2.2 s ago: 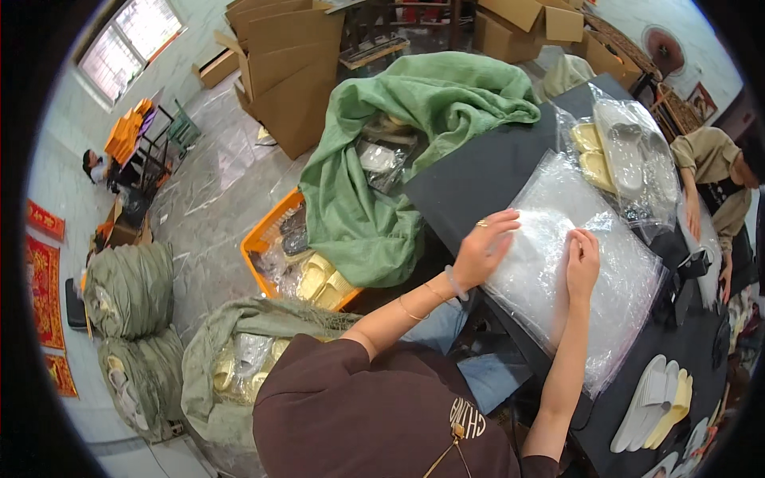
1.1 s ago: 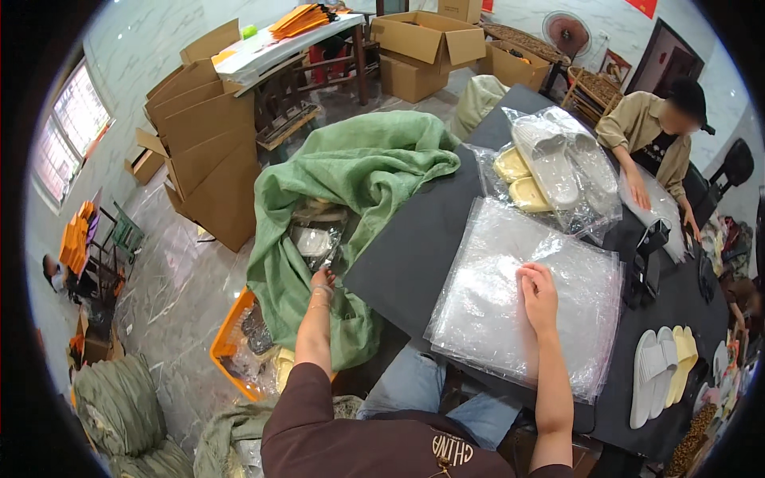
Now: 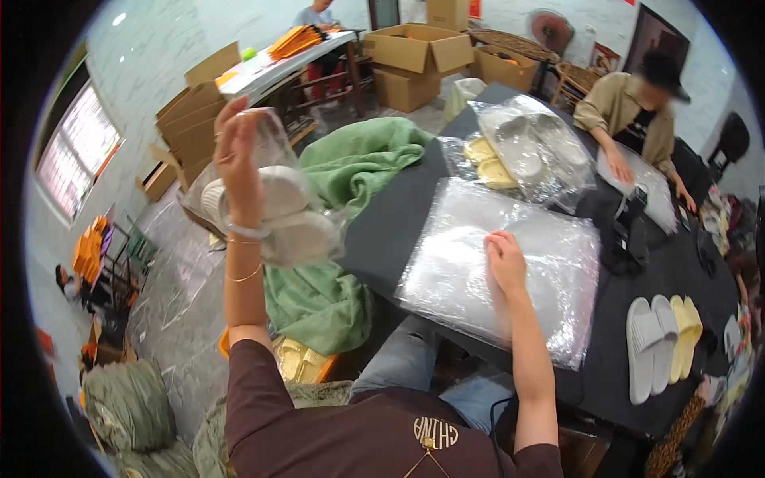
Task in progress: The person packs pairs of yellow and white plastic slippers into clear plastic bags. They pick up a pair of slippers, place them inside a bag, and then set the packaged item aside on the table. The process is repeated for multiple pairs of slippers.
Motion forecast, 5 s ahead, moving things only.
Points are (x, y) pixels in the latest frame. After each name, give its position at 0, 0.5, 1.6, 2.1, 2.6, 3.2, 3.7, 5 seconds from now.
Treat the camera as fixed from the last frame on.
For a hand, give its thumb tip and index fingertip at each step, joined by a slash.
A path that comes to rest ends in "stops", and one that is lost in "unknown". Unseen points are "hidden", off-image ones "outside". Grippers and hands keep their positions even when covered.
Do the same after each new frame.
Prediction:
pair of white slippers: (277, 215) (447, 271) (439, 277) (437, 275) (438, 274) (450, 274) (502, 260) (575, 277)
clear plastic bag: (275, 201) (452, 257) (450, 277) (454, 277) (452, 271) (466, 274) (512, 269) (504, 263)
left hand: (246, 119)/(257, 110) (496, 124)/(501, 123) (338, 286)/(342, 292) (355, 281)/(362, 293) (368, 281)/(373, 292) (372, 260)/(377, 264) (427, 269)/(422, 249) (421, 275)/(427, 264)
right hand: (493, 243)/(490, 240) (503, 238)/(497, 235) (544, 255)/(530, 268) (548, 303)/(542, 289) (540, 295)/(536, 297) (557, 288)/(556, 294) (593, 300)/(589, 297) (575, 279)/(571, 265)

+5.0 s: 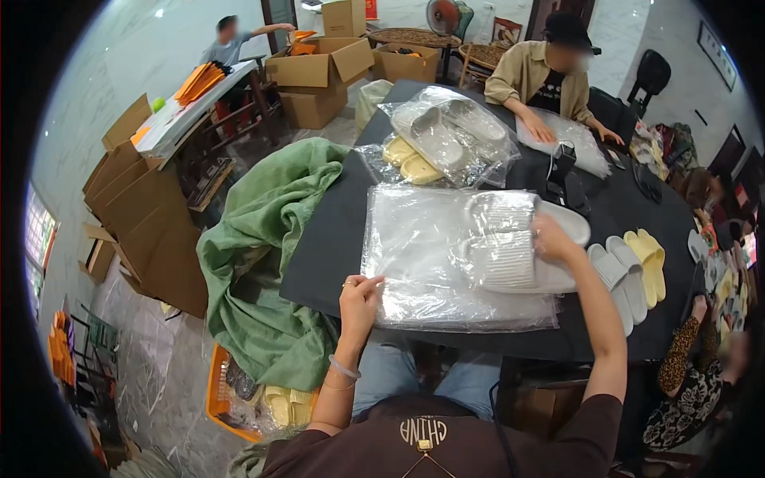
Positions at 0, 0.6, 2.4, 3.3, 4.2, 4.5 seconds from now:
pair of white slippers: (524, 245) (522, 209) (473, 262) stops
left hand: (375, 287)/(377, 275) (378, 239)/(375, 219) (537, 464)/(562, 452) (548, 476)/(559, 470) (418, 289)/(411, 248) (286, 200)/(287, 188)
right hand: (525, 247)/(517, 235) (558, 187)/(556, 181) (655, 454)/(698, 387) (639, 383)/(640, 349) (655, 405)/(632, 399) (513, 457)/(511, 450)

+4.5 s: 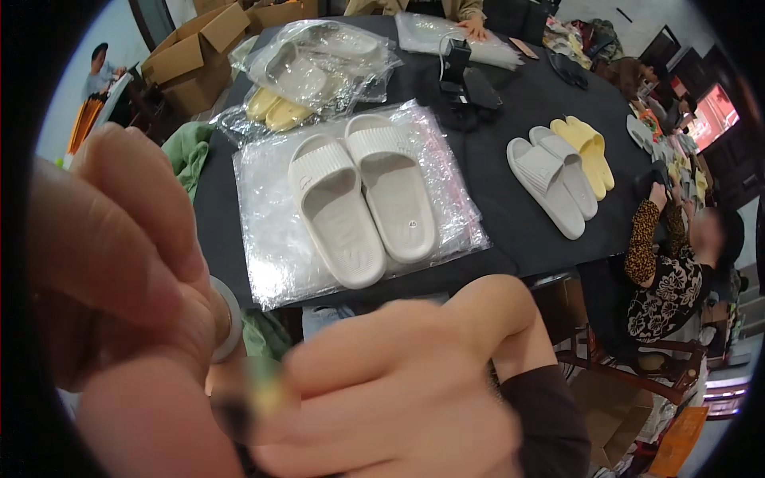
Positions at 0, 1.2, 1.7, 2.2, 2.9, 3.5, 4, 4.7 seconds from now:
pair of white slippers: (363, 197) (363, 197) (363, 197) (363, 197) (363, 191) (401, 179) stops
right hand: outside (427, 405)/(417, 381) unknown

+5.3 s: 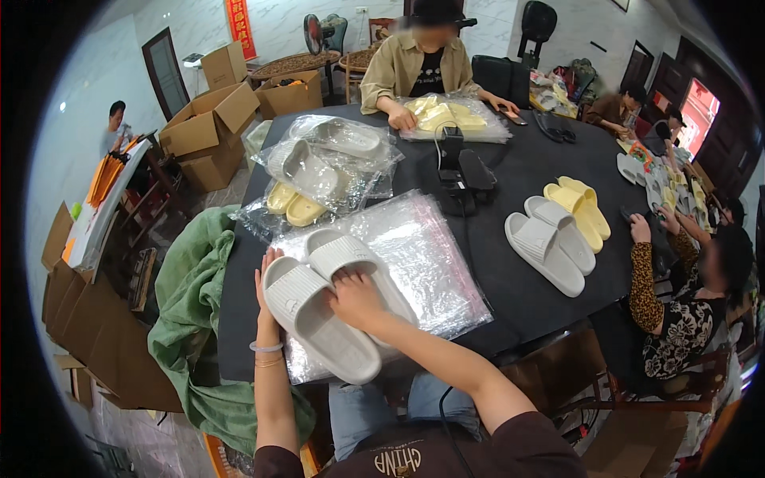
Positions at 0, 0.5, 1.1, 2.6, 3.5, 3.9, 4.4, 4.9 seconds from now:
pair of white slippers: (335, 299) (410, 247) (513, 275) (551, 243) stops
right hand: (331, 293)/(337, 281) (416, 231)/(411, 227) (532, 268)/(527, 254) (446, 251)/(446, 222) (344, 272)/(340, 270) (345, 272)/(343, 271) (341, 276)/(339, 275) (339, 283)/(337, 279)

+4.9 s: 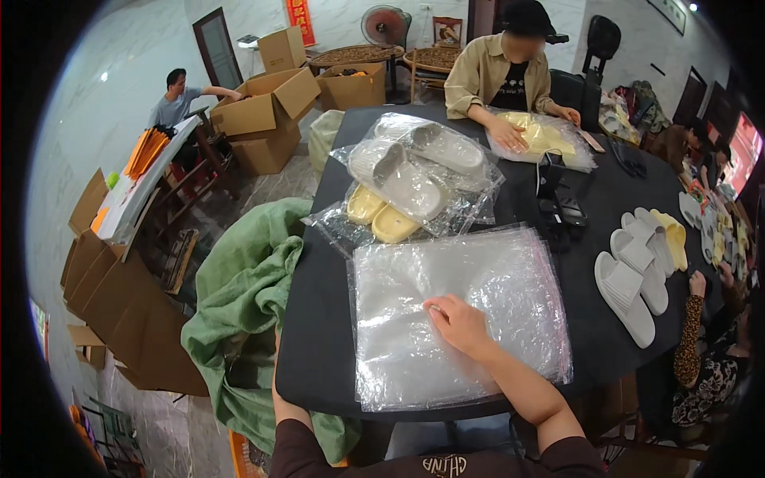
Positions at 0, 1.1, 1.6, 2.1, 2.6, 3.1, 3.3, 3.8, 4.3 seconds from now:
pair of yellow slippers: hidden hidden (245, 434) (258, 282) (411, 364) (411, 364) (411, 366) (441, 328) (445, 336)
clear plastic bag: hidden (251, 372) (240, 432) (238, 315) (429, 382) (424, 360) (425, 361) (459, 332) (467, 344)
left hand: (292, 316)/(295, 309) (244, 385)/(246, 382) (190, 420)/(191, 421) (262, 416)/(261, 418) outside/(480, 461) (317, 357)/(311, 356) (328, 350)/(322, 356) (353, 330)/(350, 327) (363, 375)/(359, 384)
right hand: (435, 312)/(431, 307) (431, 307)/(426, 302) (433, 304)/(428, 298) (448, 281)/(430, 287) (507, 266)/(471, 277) (499, 305)/(506, 295) (484, 307)/(480, 308) (550, 253)/(528, 258) (566, 335)/(555, 342)

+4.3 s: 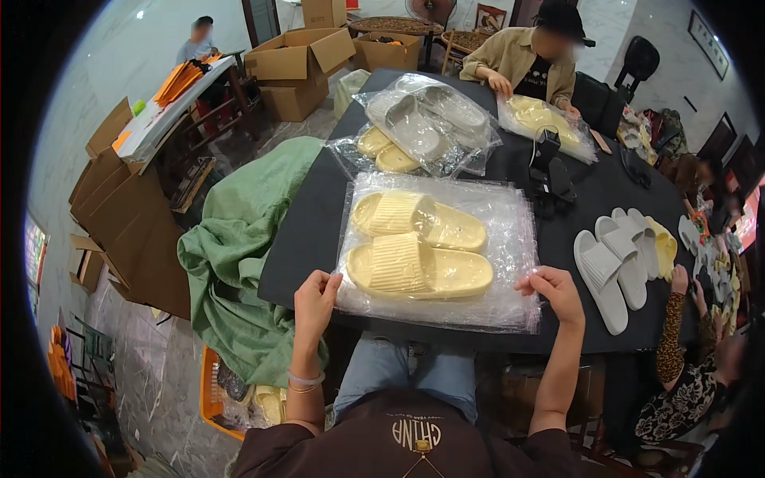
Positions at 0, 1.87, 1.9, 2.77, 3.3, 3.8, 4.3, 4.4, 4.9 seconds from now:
pair of yellow slippers: (418, 245) (504, 245) (517, 246) (367, 254) (478, 255) (487, 254) (486, 253) (487, 254) (422, 241)
clear plastic bag: (435, 251) (427, 258) (428, 258) (454, 249) stops
left hand: (340, 277)/(334, 288) (389, 271)/(368, 240) (393, 273)/(371, 240) (368, 287)/(380, 277) (384, 257)/(371, 233) (407, 253)/(401, 226) (397, 209)/(383, 188) (390, 206)/(375, 188) (386, 215)/(376, 190)
right hand: (532, 279)/(521, 285) (505, 248)/(501, 234) (520, 249)/(518, 236) (366, 237)/(375, 231) (478, 236)/(489, 238) (488, 237)/(500, 236) (488, 237)/(500, 236) (489, 237)/(501, 237) (425, 227)/(434, 223)

